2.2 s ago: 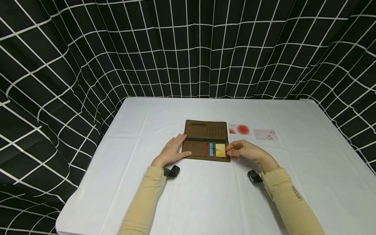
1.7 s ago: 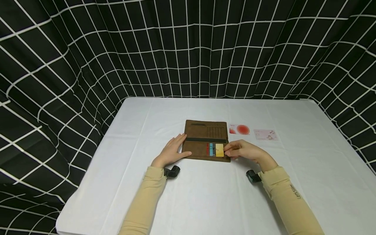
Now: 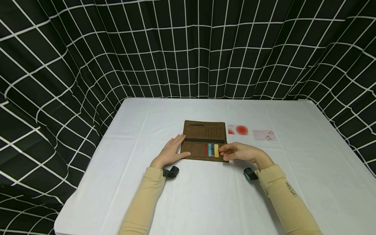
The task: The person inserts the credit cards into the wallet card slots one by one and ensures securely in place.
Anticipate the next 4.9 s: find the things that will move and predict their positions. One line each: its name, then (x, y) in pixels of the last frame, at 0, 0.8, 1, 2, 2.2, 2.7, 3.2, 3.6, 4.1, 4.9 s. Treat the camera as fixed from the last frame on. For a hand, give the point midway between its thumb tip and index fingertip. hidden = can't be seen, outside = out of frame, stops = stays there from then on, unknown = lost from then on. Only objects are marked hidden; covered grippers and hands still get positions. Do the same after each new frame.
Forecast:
right hand: (225, 156) (223, 155) (222, 155) (233, 147) (237, 144) (253, 131) (265, 126) (270, 125) (273, 129) (273, 136)

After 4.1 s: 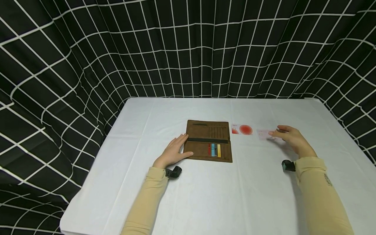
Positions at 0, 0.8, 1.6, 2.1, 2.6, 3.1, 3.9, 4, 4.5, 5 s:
pale pink floral card: (269, 134) (269, 135) (270, 135) (269, 135) (263, 135) (251, 136) (236, 145) (235, 145) (233, 146) (233, 149)
right hand: (278, 129) (278, 136) (281, 135) (280, 132) (275, 133) (263, 134) (247, 143) (247, 143) (245, 144) (246, 148)

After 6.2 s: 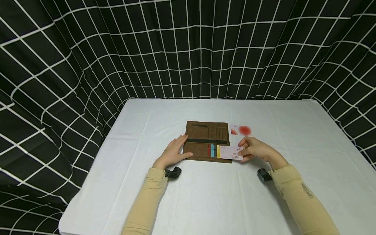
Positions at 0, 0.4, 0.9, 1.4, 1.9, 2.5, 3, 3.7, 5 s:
pale pink floral card: (232, 153) (231, 152) (229, 152) (227, 151) (226, 152) (226, 152) (227, 153) (226, 151) (223, 151)
right hand: (242, 151) (241, 149) (236, 149) (233, 149) (233, 149) (239, 153) (239, 156) (237, 156) (233, 155)

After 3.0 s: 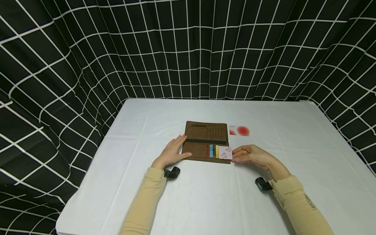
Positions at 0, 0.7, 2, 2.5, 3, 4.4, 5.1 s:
right hand: (238, 156) (236, 156) (232, 155) (232, 155) (230, 156) stops

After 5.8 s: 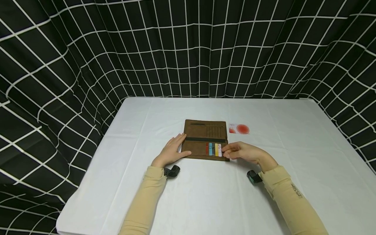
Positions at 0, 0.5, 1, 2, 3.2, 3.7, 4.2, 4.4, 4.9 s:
right hand: (228, 154) (228, 154) (228, 150) (246, 124) (250, 125) (249, 129) stops

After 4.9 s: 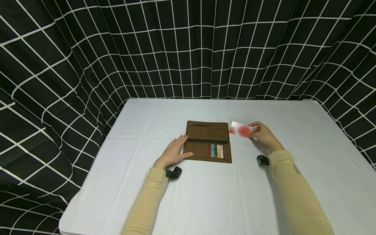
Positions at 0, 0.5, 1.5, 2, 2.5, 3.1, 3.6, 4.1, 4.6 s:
white card with red circle: (241, 130) (241, 129) (233, 137) (237, 145) (236, 146) (236, 148) (235, 150) stops
right hand: (253, 130) (253, 128) (245, 136) (249, 142) (249, 144) (249, 147) (248, 148) stops

